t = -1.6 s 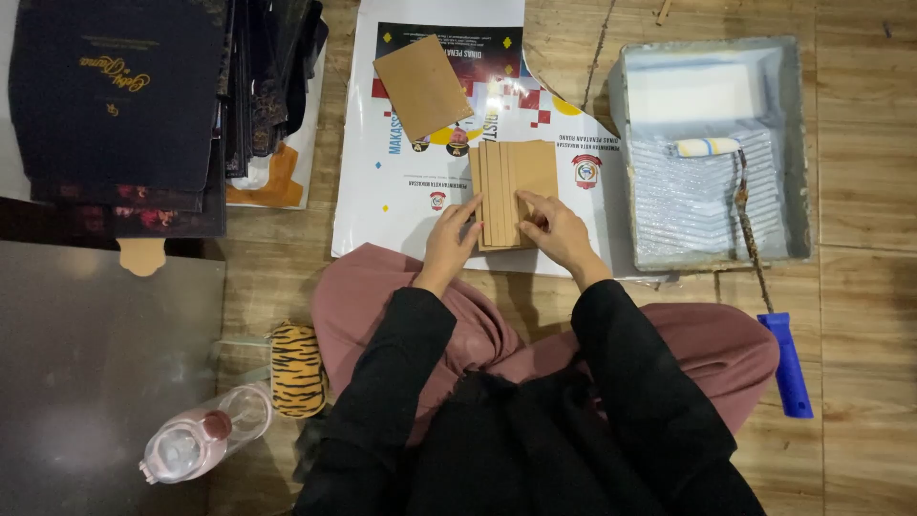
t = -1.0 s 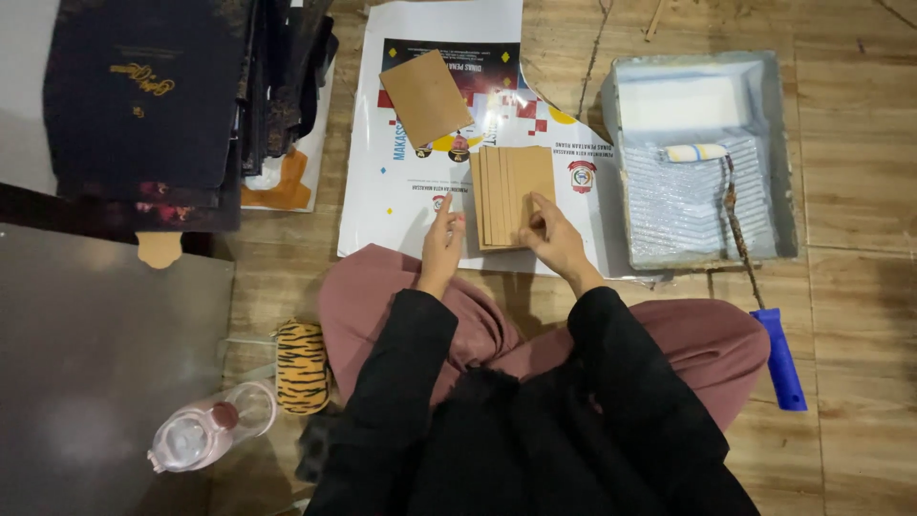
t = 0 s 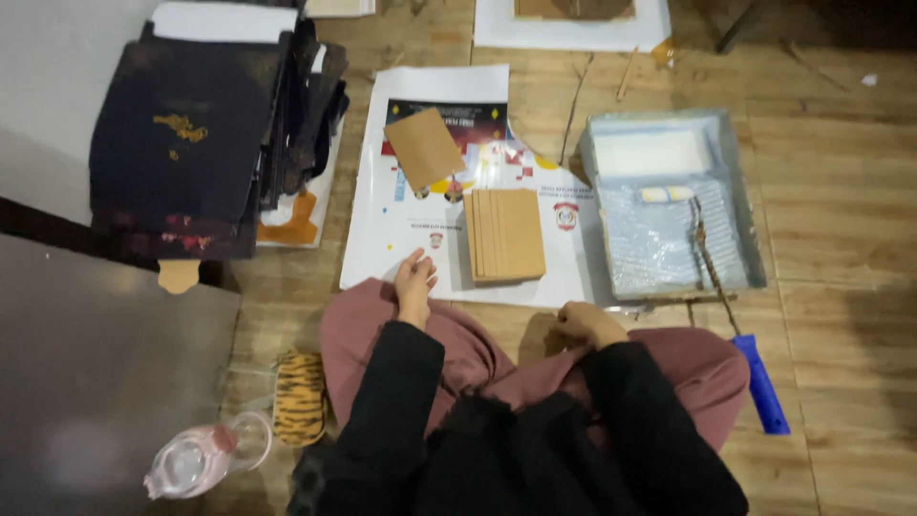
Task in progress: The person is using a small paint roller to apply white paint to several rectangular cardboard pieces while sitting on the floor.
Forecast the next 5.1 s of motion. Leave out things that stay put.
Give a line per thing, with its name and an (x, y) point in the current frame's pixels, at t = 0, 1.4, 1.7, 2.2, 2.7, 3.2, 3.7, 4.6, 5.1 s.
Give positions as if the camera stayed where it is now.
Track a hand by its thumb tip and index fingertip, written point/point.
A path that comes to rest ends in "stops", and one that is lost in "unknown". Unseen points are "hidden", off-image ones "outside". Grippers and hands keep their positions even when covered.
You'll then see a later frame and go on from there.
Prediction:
right hand: (554, 326)/(563, 329) (559, 338)/(559, 333) (560, 344)/(559, 339) (553, 330)/(560, 329) (550, 322)/(556, 322) (551, 321)/(556, 321) (552, 321)/(557, 321) (570, 294)/(574, 295) (565, 297)/(568, 298)

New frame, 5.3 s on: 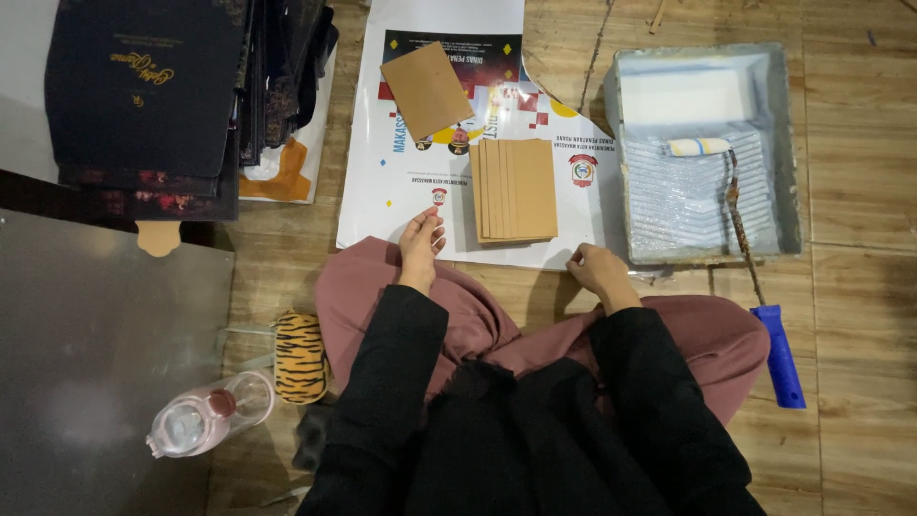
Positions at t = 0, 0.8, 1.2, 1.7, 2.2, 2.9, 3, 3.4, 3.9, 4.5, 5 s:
left hand: (433, 219)/(433, 210) (253, 307)/(260, 313) (309, 347)/(285, 314) (395, 275)/(362, 245) (533, 290)/(521, 267) (517, 280)/(514, 274) (514, 280)/(512, 276) (533, 294)/(525, 277) (532, 288)/(525, 281) (528, 291)/(525, 281) (529, 297)/(529, 289)
right hand: (573, 264)/(577, 264) (570, 268)/(575, 263) (571, 270)/(576, 266) (576, 238)/(566, 211) (595, 232)/(490, 189) (585, 248)/(507, 195) (579, 249)/(509, 195) (601, 245)/(514, 198) (608, 248)/(523, 196) (607, 252)/(525, 196) (604, 254)/(520, 205)

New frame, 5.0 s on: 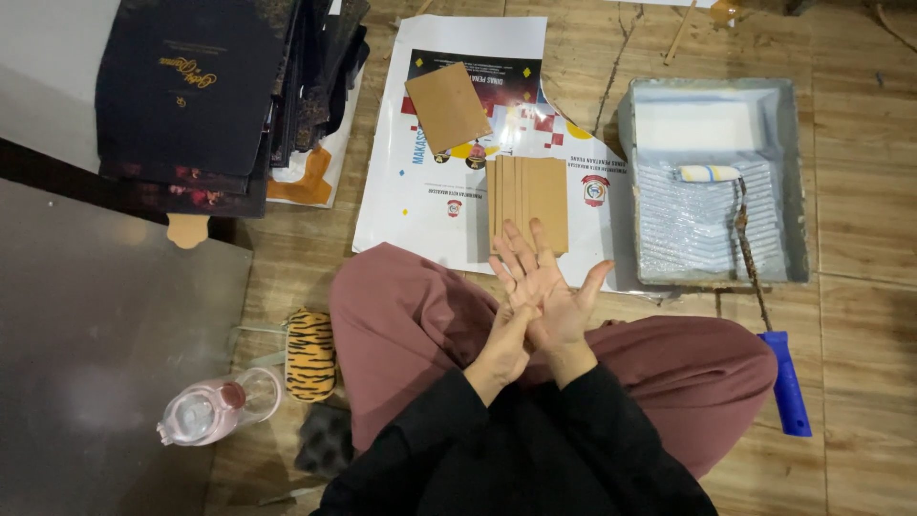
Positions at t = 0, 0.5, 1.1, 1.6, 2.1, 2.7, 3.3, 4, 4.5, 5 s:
small paint roller with blue handle: (752, 278) (752, 278) (752, 278) (752, 278) (752, 278) (752, 278) (752, 278) (771, 248) (754, 246) (770, 268)
fanned bunch of cardboard pieces: (529, 202) (529, 202) (526, 203) (523, 200) (517, 202) (485, 205) (410, 206) stops
left hand: (541, 308)/(541, 300) (531, 283)/(534, 286) (490, 228)/(487, 214) (493, 228)/(489, 215) (471, 231)/(474, 222) (445, 229)/(445, 221) (377, 236)/(380, 231) (367, 221)/(365, 217) (375, 222)/(375, 218) (374, 222)/(377, 220)
right hand: (617, 268)/(537, 217) (581, 262)/(530, 220) (566, 229)/(572, 214) (557, 226)/(562, 217) (547, 229)/(550, 220) (525, 229)/(528, 222) (766, 273)/(799, 255) (773, 297)/(780, 258) (755, 282)/(761, 246) (798, 333)/(783, 275)

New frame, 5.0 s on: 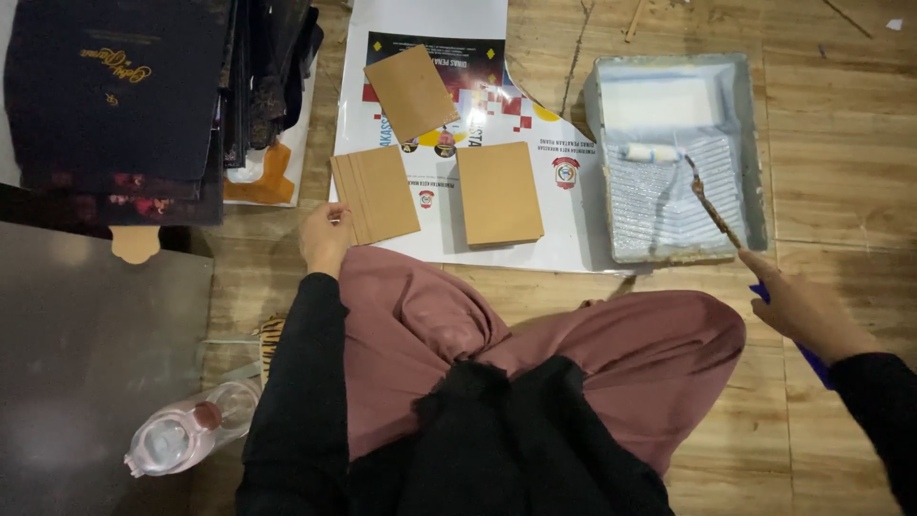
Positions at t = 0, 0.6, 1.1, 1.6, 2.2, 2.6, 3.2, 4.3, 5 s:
small paint roller with blue handle: (738, 244) (642, 289) (583, 302) (587, 298) (577, 249) (585, 312) (577, 306) (585, 296) (602, 323)
left hand: (344, 217)/(347, 215) (463, 227)/(461, 218) (484, 250)/(480, 246) (481, 250)/(479, 245) (478, 250)/(477, 246) (476, 251)/(476, 251) (412, 229)/(413, 223) (400, 230)/(407, 217) (404, 224)/(410, 211)
right hand: (764, 304)/(749, 250) (681, 383)/(673, 304) (609, 395)/(606, 331) (611, 382)/(600, 318) (594, 317)/(588, 266) (610, 400)/(611, 339) (606, 389)/(598, 329) (621, 385)/(611, 319) (643, 430)/(638, 360)

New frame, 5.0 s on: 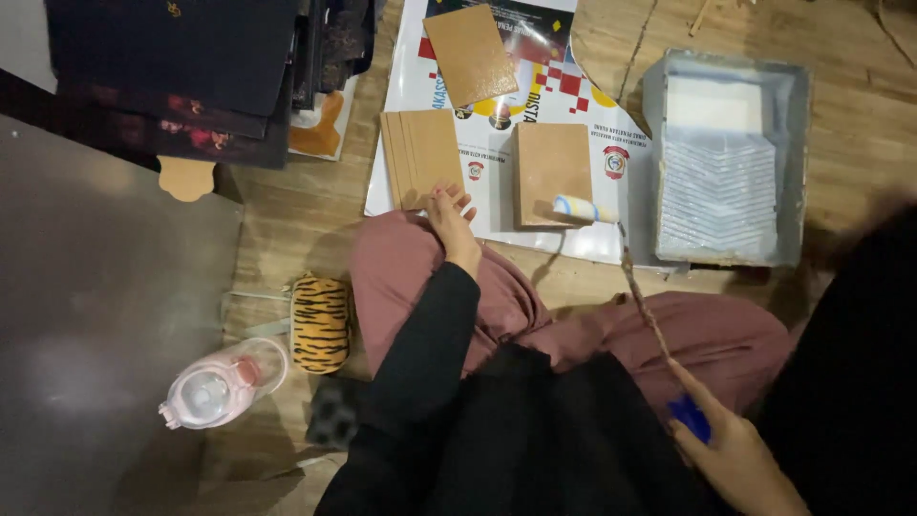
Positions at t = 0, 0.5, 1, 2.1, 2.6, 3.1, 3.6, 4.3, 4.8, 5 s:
small paint roller with blue handle: (651, 324) (650, 219) (788, 283) (753, 266) stops
rectangular brown cardboard piece: (470, 54) (470, 54) (470, 54) (462, 72) (468, 75) (501, 53) outside stops
left hand: (440, 196)/(446, 183) (452, 194)/(456, 189) (475, 204)/(482, 195) (439, 87)/(429, 91) (451, 81)/(438, 90) (446, 40)/(442, 47) (438, 127)/(435, 116) (507, 232)/(502, 209) (505, 231)/(509, 210) (505, 229)/(511, 210)
right hand: (675, 433)/(674, 364) (650, 279)/(660, 227) (789, 355)/(811, 322) (521, 91)/(515, 92) (519, 99)/(517, 92) (553, 78)/(552, 75) outside (587, 232)/(587, 219) (595, 228)/(592, 217) (596, 231)/(595, 220)

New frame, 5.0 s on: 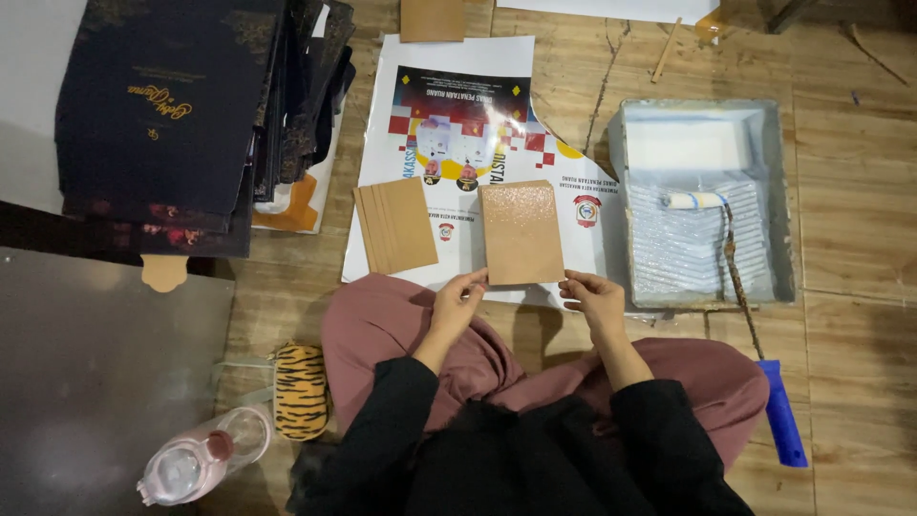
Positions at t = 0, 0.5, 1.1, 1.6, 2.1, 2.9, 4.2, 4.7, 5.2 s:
small paint roller with blue handle: (744, 304) (744, 304) (744, 304) (744, 304) (743, 307) (772, 287) (810, 327) (767, 292) (618, 351)
rectangular brown cardboard piece: (521, 234) (523, 231) (529, 24) (508, 45) stops
left hand: (482, 288)/(487, 270) (481, 286)/(486, 270) (473, 274)/(475, 256) (478, 276)/(479, 257) (480, 289)/(483, 273) (482, 292)/(483, 277) (485, 294)/(483, 283) (489, 296)/(489, 297) (492, 292)/(487, 297)
right hand: (572, 284)/(571, 273) (569, 280)/(570, 278) (586, 76)/(579, 69) (598, 198)/(591, 189) (735, 302)/(750, 284) (781, 322)/(771, 279) (844, 386)/(822, 332) (784, 352)/(776, 304) (646, 432)/(635, 365)

